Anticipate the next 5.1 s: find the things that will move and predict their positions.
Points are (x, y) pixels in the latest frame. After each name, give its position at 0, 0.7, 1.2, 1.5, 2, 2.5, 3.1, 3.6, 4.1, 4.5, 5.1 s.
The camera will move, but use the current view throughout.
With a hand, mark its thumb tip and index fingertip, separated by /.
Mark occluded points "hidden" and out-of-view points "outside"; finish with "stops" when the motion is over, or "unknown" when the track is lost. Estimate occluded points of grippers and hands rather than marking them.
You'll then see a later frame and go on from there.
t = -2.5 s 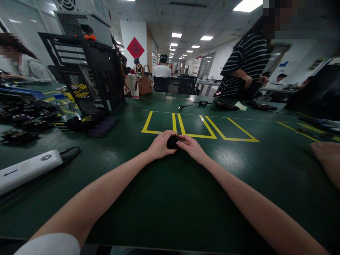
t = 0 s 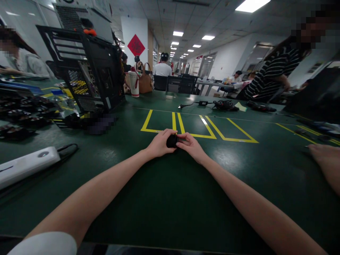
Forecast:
black computer mouse: (172, 141) (172, 141) (172, 141) (172, 141) (172, 141) (172, 141) (172, 141) (172, 141) (168, 139) (168, 139) (149, 195)
black mouse piece with red detail: hidden hidden hidden hidden hidden hidden hidden hidden (181, 145) (182, 145) (167, 205)
left hand: (175, 148)/(179, 134) (175, 148)/(179, 133) (176, 148)/(179, 133) (176, 149)/(179, 133) (176, 148)/(179, 133) (175, 148)/(179, 134) (175, 148)/(179, 133) (175, 148)/(179, 133) (174, 147)/(173, 133) (175, 147)/(174, 134) (151, 213)/(161, 179)
right hand: (178, 145)/(178, 137) (178, 144)/(178, 136) (178, 143)/(178, 136) (178, 145)/(178, 138) (179, 144)/(179, 138) (178, 147)/(179, 139) (178, 145)/(178, 135) (179, 147)/(179, 141) (178, 150)/(178, 137) (178, 149)/(178, 139) (161, 222)/(158, 191)

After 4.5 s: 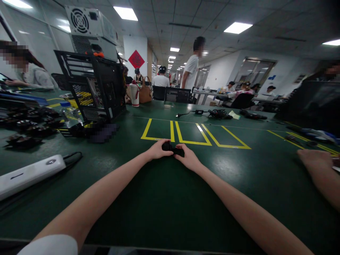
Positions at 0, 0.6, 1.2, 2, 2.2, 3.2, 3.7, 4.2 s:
black computer mouse: (167, 146) (150, 197) (94, 226) (75, 187) (77, 184) (173, 150) (171, 152) (170, 151)
black mouse piece with red detail: (179, 152) (166, 206) hidden hidden hidden hidden hidden hidden
left hand: (173, 154)/(172, 142) (152, 214)/(160, 183) (95, 235)/(111, 200) (85, 189)/(88, 175) (87, 188)/(89, 174) (176, 157)/(177, 141) (174, 160)/(176, 144) (173, 160)/(176, 144)
right hand: (176, 156)/(176, 147) (161, 221)/(158, 193) (88, 248)/(104, 214) (194, 184)/(191, 178) (197, 184)/(194, 177) (176, 148)/(175, 145) (175, 153)/(174, 146) (174, 154)/(174, 148)

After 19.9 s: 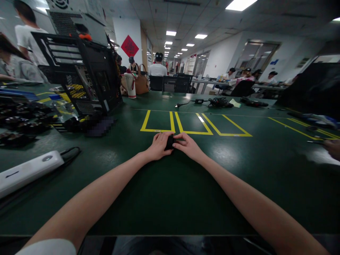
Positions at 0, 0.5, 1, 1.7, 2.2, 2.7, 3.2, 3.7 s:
right hand: (175, 146)/(175, 139) (174, 147)/(175, 139) (175, 146)/(175, 138) (174, 145)/(175, 138) (175, 146)/(176, 139) (177, 148)/(174, 139) (179, 153)/(178, 141) (179, 155)/(178, 143)

